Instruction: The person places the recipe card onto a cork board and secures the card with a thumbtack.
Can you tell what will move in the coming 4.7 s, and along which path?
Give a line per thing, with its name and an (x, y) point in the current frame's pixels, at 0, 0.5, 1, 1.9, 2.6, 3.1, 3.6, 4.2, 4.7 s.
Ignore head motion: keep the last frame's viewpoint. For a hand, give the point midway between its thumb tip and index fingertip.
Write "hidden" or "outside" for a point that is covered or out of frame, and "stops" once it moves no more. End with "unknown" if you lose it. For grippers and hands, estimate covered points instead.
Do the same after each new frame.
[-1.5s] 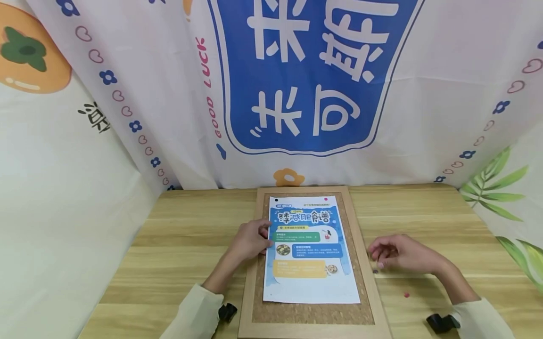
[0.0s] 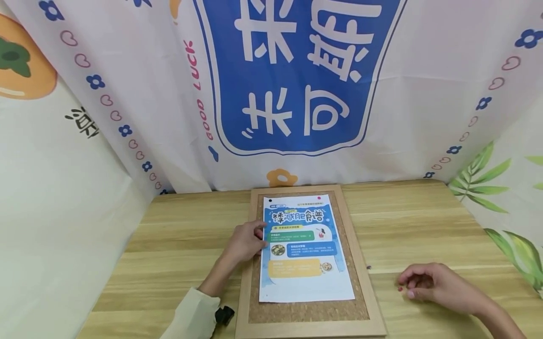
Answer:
pink-red thumbtack: (400, 288) (399, 292) (383, 286) (354, 274) (332, 270) (321, 272) (319, 273) (314, 279) (304, 274)
right hand: (394, 288) (391, 292) (384, 286) (346, 273) (325, 269) (313, 271) (310, 272) (306, 277) (296, 274)

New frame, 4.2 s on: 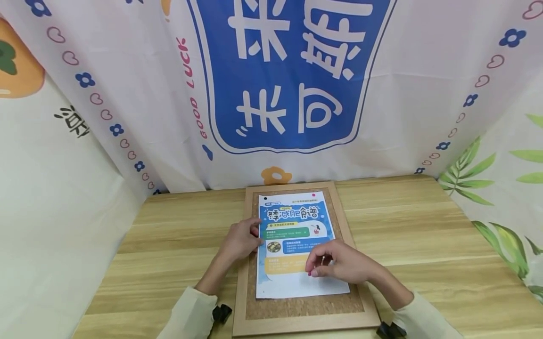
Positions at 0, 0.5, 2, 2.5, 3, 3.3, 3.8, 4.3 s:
pink-red thumbtack: (310, 274) (300, 270) (278, 282) (274, 287) (267, 289) (265, 291) stops
right hand: (302, 273) (292, 270) (268, 282) (265, 286) (259, 290) (257, 292) stops

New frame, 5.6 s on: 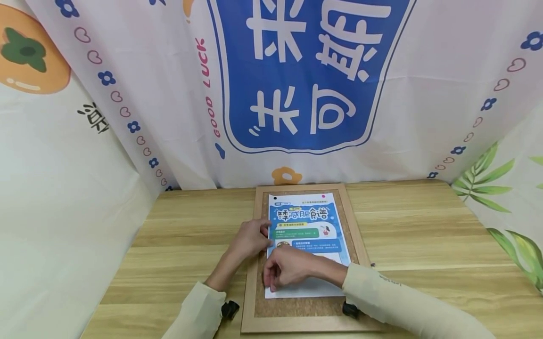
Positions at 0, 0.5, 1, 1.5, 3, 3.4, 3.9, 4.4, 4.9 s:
right hand: (265, 287) (263, 288) (262, 288) (262, 288) (287, 288) (298, 289) (315, 289) (330, 284) (346, 268)

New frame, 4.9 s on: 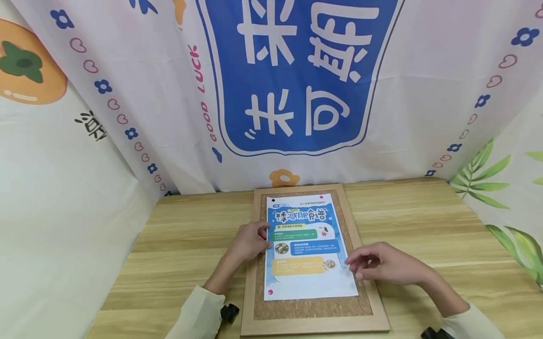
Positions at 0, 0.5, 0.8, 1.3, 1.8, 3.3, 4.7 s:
right hand: (344, 269) (366, 256) (365, 257) (364, 259) (364, 261) (362, 264) (366, 271)

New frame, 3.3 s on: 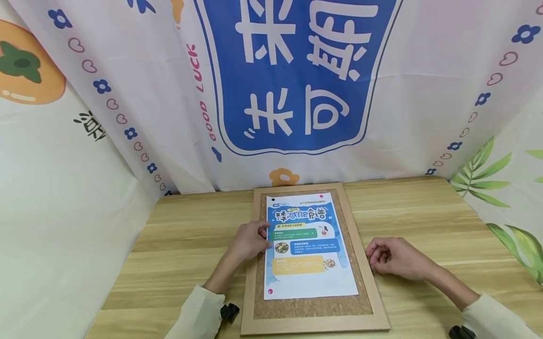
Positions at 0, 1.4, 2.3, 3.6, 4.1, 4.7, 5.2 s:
gray thumbtack: hidden (374, 271) (375, 274) (359, 267) (353, 269) (349, 275) (347, 282)
right hand: (362, 263) (366, 270) (368, 274) (352, 266) (345, 268) (341, 273) (340, 281)

